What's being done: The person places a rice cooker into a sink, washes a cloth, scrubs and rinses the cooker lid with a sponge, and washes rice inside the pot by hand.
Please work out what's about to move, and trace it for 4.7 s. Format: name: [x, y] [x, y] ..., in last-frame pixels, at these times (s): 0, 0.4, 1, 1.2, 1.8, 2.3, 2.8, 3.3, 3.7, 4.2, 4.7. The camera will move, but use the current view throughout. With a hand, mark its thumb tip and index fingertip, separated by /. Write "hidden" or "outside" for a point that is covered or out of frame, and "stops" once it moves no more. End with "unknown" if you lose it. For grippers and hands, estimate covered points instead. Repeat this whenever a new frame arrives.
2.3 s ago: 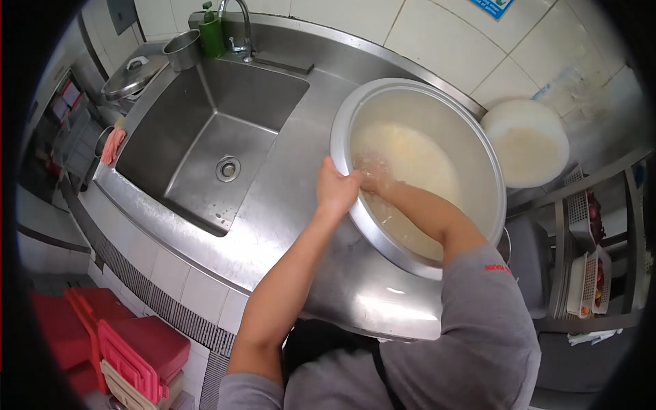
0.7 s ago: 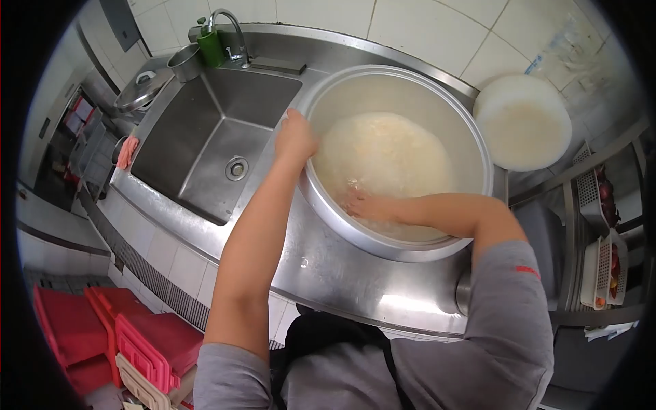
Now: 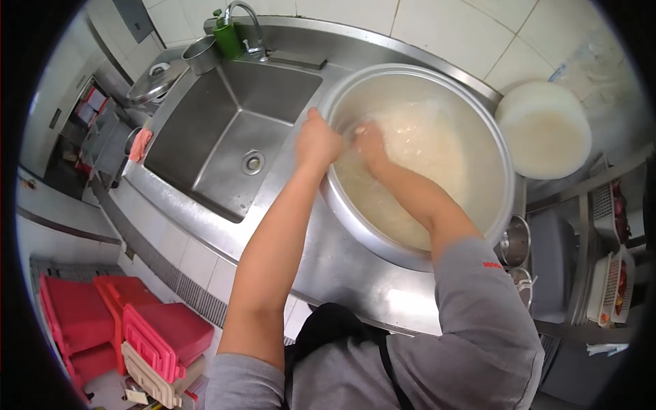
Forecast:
left hand: [330, 134]/[311, 112] [331, 138]/[313, 115] [333, 135]/[314, 113] [334, 139]/[315, 116] [334, 134]/[317, 114] [333, 134]/[316, 115] [334, 135]/[316, 114] [335, 128]/[314, 108] [338, 127]/[318, 108] [423, 163]/[433, 131] [381, 168]/[384, 153]
right hand: [354, 142]/[357, 129] [392, 153]/[399, 146] [371, 182]/[367, 171] [380, 150]/[381, 149] [425, 205]/[418, 191] [429, 170]/[425, 159] [462, 189]/[459, 179] [467, 230]/[460, 227] [477, 228]/[475, 226] [360, 143]/[360, 142] [427, 137]/[432, 147]

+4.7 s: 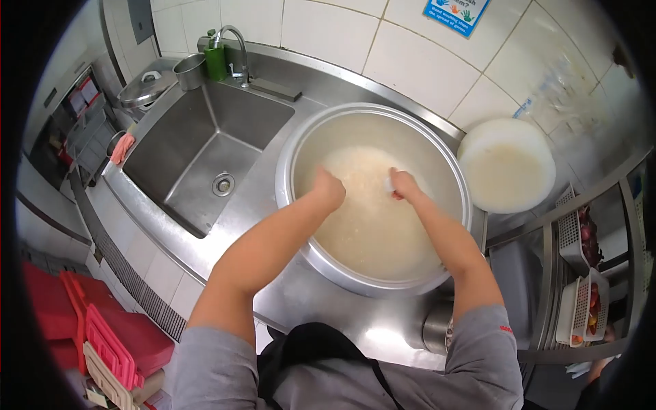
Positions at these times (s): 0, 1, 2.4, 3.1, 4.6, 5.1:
large silver rice cooker pot: [374, 198] [374, 198] [376, 202] [375, 217] [371, 227] [370, 225]
left hand: [336, 198]/[340, 185] [326, 127]/[324, 127] [318, 126]/[315, 120] [293, 180]/[280, 154] [306, 153]/[296, 142] [303, 156]/[297, 144]
right hand: [385, 172]/[391, 182] [424, 255]/[409, 253] [441, 149]/[444, 140] [404, 212]/[397, 200] [335, 255]/[326, 236] [337, 228]/[327, 213]

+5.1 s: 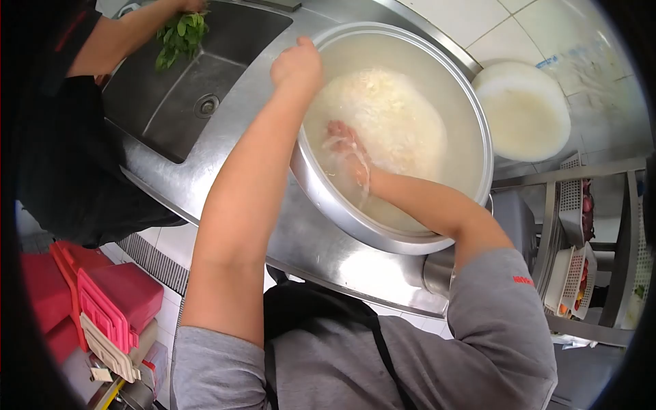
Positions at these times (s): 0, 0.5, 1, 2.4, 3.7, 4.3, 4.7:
large silver rice cooker pot: [391, 137] [394, 128] [395, 129] [397, 128] [403, 123] stops
left hand: [306, 56]/[299, 44] [308, 57]/[298, 45] [310, 56]/[299, 49] [311, 62]/[297, 43] [317, 70]/[300, 49] [316, 70]/[299, 50] [326, 82]/[317, 76]
right hand: [337, 145]/[327, 127] [335, 115]/[338, 112] [341, 182]/[338, 169] [349, 129]/[345, 111] [378, 108]/[379, 101] [371, 98]/[370, 97] [359, 138]/[355, 128]

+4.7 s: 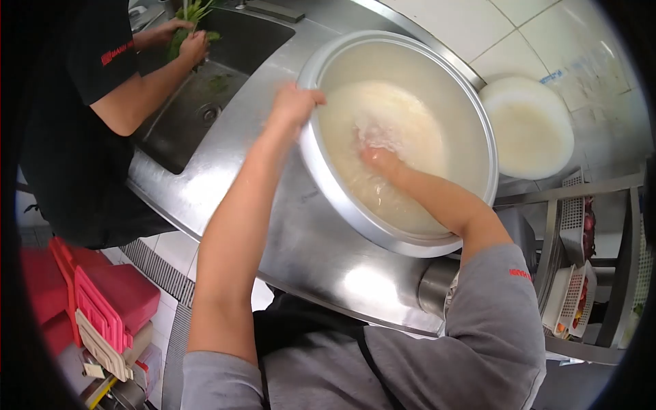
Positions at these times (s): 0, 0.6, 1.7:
large silver rice cooker pot: [399, 143] [397, 166] [398, 159]
left hand: [323, 100]/[315, 93] [311, 111]/[290, 73] [340, 234]/[328, 192]
right hand: [358, 155]/[355, 144] [353, 193]/[345, 175] [372, 161]/[376, 152]

